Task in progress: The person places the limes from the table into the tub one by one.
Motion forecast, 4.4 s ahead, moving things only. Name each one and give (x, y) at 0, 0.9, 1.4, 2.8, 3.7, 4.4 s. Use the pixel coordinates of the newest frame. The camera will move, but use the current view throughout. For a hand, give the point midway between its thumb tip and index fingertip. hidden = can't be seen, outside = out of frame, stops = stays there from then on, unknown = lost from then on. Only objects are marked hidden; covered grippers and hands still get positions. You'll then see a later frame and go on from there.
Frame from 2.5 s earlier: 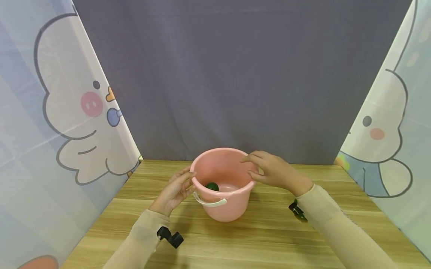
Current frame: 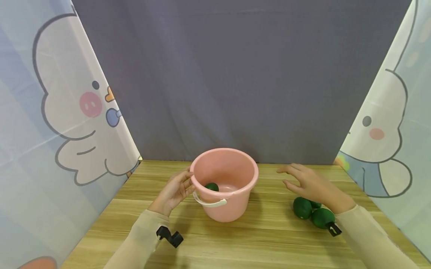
right hand: (283, 181) (295, 194) (302, 201) (321, 223) (320, 228) (319, 226)

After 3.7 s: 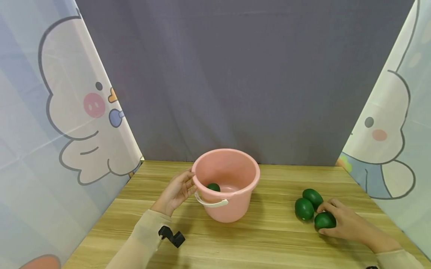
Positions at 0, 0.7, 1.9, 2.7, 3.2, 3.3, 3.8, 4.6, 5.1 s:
green lime: (325, 221) (324, 220) (321, 204) (313, 197) (309, 192) (308, 190) (304, 185) (299, 179) (293, 175)
right hand: (322, 229) (321, 227) (320, 210) (312, 202) (307, 196) (306, 195) (302, 189) (297, 182) (291, 178)

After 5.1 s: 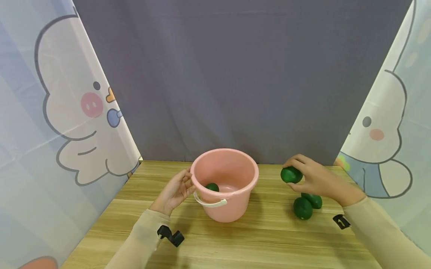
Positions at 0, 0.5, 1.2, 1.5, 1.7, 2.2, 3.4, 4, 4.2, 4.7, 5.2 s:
green lime: (292, 175) (285, 172) (280, 167) (277, 167) (275, 166) (273, 165) (258, 164) (249, 165) (246, 166) (245, 168) hidden
right hand: (289, 178) (283, 176) (278, 171) (275, 171) (273, 171) (269, 169) (254, 169) (245, 170) (243, 170) stops

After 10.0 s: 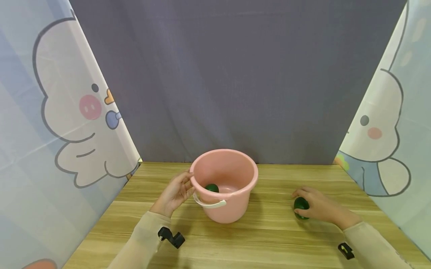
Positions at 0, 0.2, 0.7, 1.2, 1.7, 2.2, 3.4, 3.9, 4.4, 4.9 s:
green lime: (302, 208) (302, 208) (301, 208) (300, 210) (298, 210) (297, 211) (296, 203) (295, 199) (293, 195) (291, 191)
right hand: (296, 209) (297, 211) (298, 215) (296, 217) (294, 217) (293, 218) (291, 210) (290, 206) (289, 201) (287, 197)

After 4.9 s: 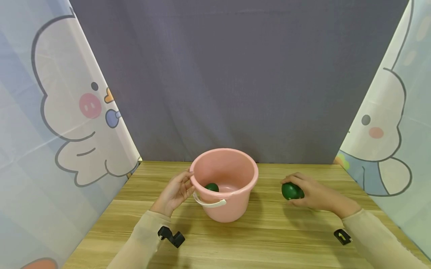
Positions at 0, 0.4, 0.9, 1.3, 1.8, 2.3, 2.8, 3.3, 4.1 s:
green lime: (292, 191) (290, 189) (288, 184) (285, 180) (282, 177) (280, 176) (277, 172) (275, 170) (270, 166)
right hand: (288, 197) (286, 194) (284, 190) (281, 185) (279, 182) (276, 181) (274, 177) (271, 174) (266, 173)

